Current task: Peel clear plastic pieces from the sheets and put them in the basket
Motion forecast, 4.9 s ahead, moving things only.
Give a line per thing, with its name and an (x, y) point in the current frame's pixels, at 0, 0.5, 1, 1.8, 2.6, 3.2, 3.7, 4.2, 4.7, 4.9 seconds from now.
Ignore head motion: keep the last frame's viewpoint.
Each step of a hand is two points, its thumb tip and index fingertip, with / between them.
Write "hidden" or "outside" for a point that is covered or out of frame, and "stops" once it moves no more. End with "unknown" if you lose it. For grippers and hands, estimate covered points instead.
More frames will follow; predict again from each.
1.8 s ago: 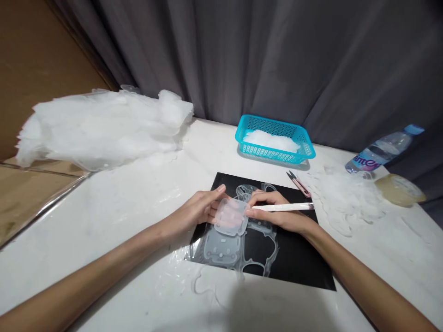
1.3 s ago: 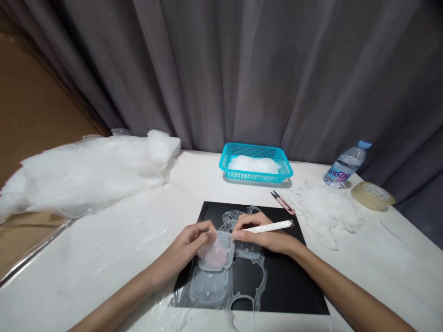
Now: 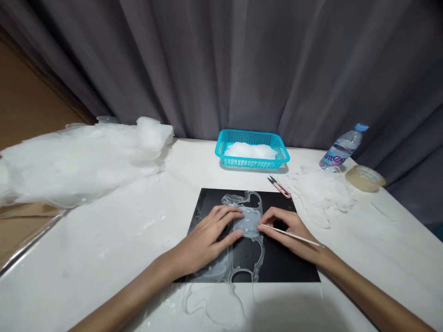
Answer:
white craft knife: (291, 236) (284, 244) (282, 259) (290, 266) (285, 265) (275, 260) (278, 262) (277, 266) (277, 261) (285, 246)
clear square plastic piece: (247, 223) (248, 221) (248, 220) (249, 221) (248, 221) (246, 218) (247, 217) (249, 217) (250, 216) (253, 211)
clear molded plastic sheet: (230, 247) (234, 246) (234, 247) (235, 248) (234, 251) (234, 249) (238, 249) stops
left hand: (242, 234)/(248, 219) (244, 234)/(250, 221) (245, 233)/(248, 220) (245, 234)/(249, 220) (244, 235)/(249, 220) (241, 230)/(229, 227) (245, 225)/(241, 231) (248, 228)/(243, 238) (243, 233)/(235, 237) (241, 234)/(236, 238)
right hand: (259, 227)/(262, 229) (255, 243)/(256, 241) (252, 239)/(253, 242) (259, 240)/(264, 248) (254, 238)/(257, 243) (250, 239)/(248, 232) (251, 236)/(250, 233) (252, 236)/(251, 238) (251, 234)/(250, 235) (257, 222)/(258, 225)

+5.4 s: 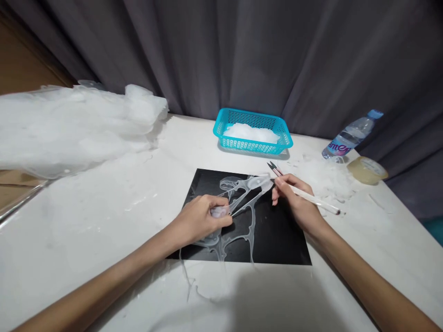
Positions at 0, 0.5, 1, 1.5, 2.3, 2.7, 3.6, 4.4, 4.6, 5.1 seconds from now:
white craft knife: (309, 197) (300, 211) (285, 231) (277, 254) (280, 265) (280, 265) (276, 263) (279, 251) (275, 251) (276, 257)
clear square plastic piece: (260, 183) (247, 202) (236, 205) (234, 212) (237, 219) (238, 219) (223, 194) (234, 195) (238, 196) (233, 205)
clear molded plastic sheet: (227, 227) (228, 219) (231, 226) (232, 229) (226, 237) (226, 237) (224, 227) (226, 229) (229, 230) (233, 233)
left hand: (228, 219)/(218, 222) (244, 212)/(235, 182) (246, 205)/(240, 204) (246, 215)/(252, 211) (248, 211)/(245, 218) (250, 212)/(246, 216) (226, 177)/(223, 184) (238, 188)/(234, 190) (241, 188)/(238, 190) (246, 210)/(232, 206)
right hand: (275, 180)/(275, 188) (260, 201)/(258, 206) (257, 204)/(255, 202) (257, 213)/(250, 205) (258, 216)/(255, 222) (259, 217)/(255, 224) (262, 214)/(260, 224) (248, 218)/(249, 218) (243, 216)/(246, 213) (256, 213)/(253, 218)

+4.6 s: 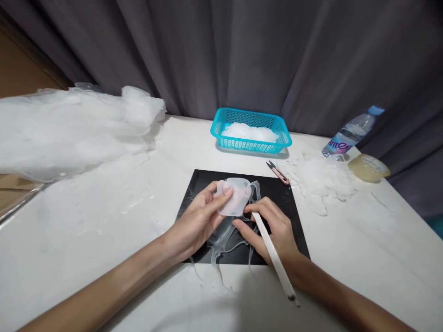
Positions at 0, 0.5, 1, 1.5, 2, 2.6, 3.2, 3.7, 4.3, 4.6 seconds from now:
white craft knife: (273, 254) (276, 259) (286, 256) (290, 234) (293, 233) (289, 247) (295, 233) (289, 239) (288, 242) (289, 239)
clear square plastic piece: (234, 197) (230, 206) (229, 207) (231, 208) (235, 215) (232, 226) (221, 215) (226, 220) (224, 227) (219, 231)
clear molded plastic sheet: (226, 232) (232, 235) (232, 237) (230, 237) (231, 239) (223, 247) (238, 228) (239, 239) (239, 240) (242, 225)
left hand: (237, 189)/(234, 191) (243, 211)/(228, 207) (246, 217)/(243, 215) (246, 212)/(241, 208) (251, 218)/(243, 213) (252, 222)/(244, 225) (238, 220)/(231, 221) (241, 226)/(232, 232) (240, 230)/(238, 237) (237, 240)/(233, 245)
right hand: (240, 217)/(242, 214) (253, 214)/(251, 219) (260, 217)/(256, 217) (256, 208)/(253, 212) (252, 213)/(248, 217) (253, 216)/(252, 223) (261, 205)/(260, 211) (256, 213)/(247, 211) (247, 222)/(251, 232) (256, 208)/(257, 218)

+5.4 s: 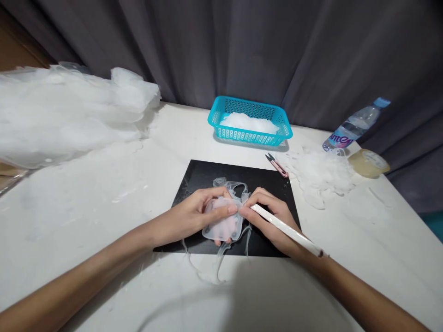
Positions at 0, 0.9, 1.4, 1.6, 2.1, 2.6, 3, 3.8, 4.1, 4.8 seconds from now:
white craft knife: (285, 229) (308, 206) (279, 225) (266, 227) (265, 236) stops
pink thread snips: (277, 165) (277, 165) (277, 165) (277, 165) (277, 165) (271, 163) (275, 169) (274, 184) (258, 205) (254, 209)
clear square plastic piece: (222, 219) (207, 218) (214, 214) (216, 216) (223, 221) (225, 219) (225, 221) (231, 210) (229, 213) (232, 225)
clear molded plastic sheet: (242, 229) (241, 210) (241, 213) (238, 197) stops
left hand: (240, 208)/(234, 216) (221, 211)/(211, 219) (224, 214)/(221, 203) (226, 211)/(226, 207) (238, 215)/(232, 210) (243, 211)/(238, 213) (241, 205)/(229, 206) (236, 204)/(234, 204) (234, 207)/(234, 206) (240, 215)/(236, 216)
right hand: (241, 209)/(245, 217) (282, 177)/(282, 182) (267, 197)/(255, 180) (266, 204)/(244, 189) (241, 217)/(241, 206) (271, 179)/(265, 173) (273, 170)/(271, 167) (276, 186)/(267, 183) (256, 214)/(245, 186) (257, 216)/(243, 192)

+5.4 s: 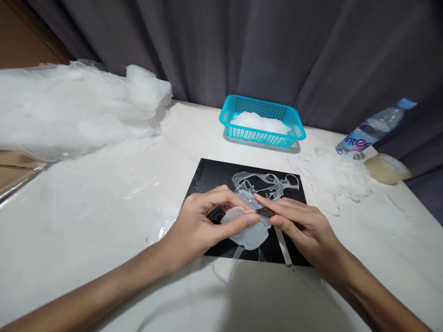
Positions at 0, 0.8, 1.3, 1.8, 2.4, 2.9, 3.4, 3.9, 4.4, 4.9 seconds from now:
pink thread snips: (268, 213) (267, 213) (271, 207) (281, 187) (279, 185) (285, 184) (284, 182) (290, 190) stops
clear square plastic piece: (246, 228) (246, 227) (248, 226) (247, 224) (246, 221) (245, 217) (245, 213) (247, 208) (249, 207) (252, 205)
left hand: (255, 217)/(251, 220) (253, 217)/(249, 219) (254, 218)/(252, 221) (253, 214)/(250, 214) (252, 212)/(248, 197) (251, 207)/(240, 195) (249, 200)/(243, 194) (246, 195)/(245, 186) (246, 199)/(250, 188) (254, 211)/(253, 189)
right hand: (269, 218)/(255, 195) (269, 219)/(254, 195) (270, 212)/(258, 192) (279, 191)/(273, 173) (275, 189)/(272, 178) (280, 186)/(279, 176) (283, 184)/(280, 178) (274, 201)/(263, 199) (267, 203)/(263, 202) (269, 198)/(264, 192)

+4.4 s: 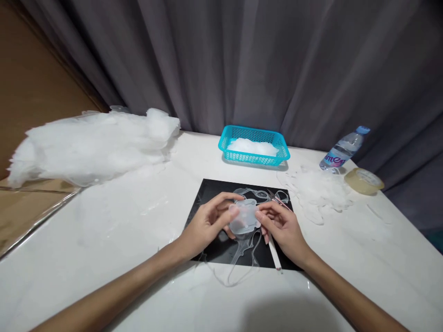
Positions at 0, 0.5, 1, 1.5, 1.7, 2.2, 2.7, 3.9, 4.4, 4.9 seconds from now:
white craft knife: (273, 249) (273, 249) (273, 249) (273, 249) (273, 249) (272, 235) (290, 253) (275, 260) (274, 267) (274, 269)
clear square plastic piece: (244, 217) (247, 216) (236, 148) hidden hidden hidden hidden hidden hidden hidden
clear molded plastic sheet: (244, 240) (244, 240) (244, 240) (242, 223) (242, 224) (242, 224) (236, 222) (235, 221) (237, 219) (239, 219)
left hand: (239, 210)/(244, 202) (246, 219)/(246, 202) (237, 145)/(236, 136) (231, 229)/(240, 210) (232, 234)/(240, 216) (236, 234)/(229, 234) (229, 230)/(238, 225) stops
right hand: (257, 213)/(255, 213) (262, 210)/(258, 205) (256, 214)/(255, 201) (263, 216)/(254, 204) (268, 213)/(259, 210) (276, 216)/(261, 207) (259, 230)/(250, 229) (244, 246)/(238, 243) (243, 241)/(240, 246) (242, 241)/(241, 244)

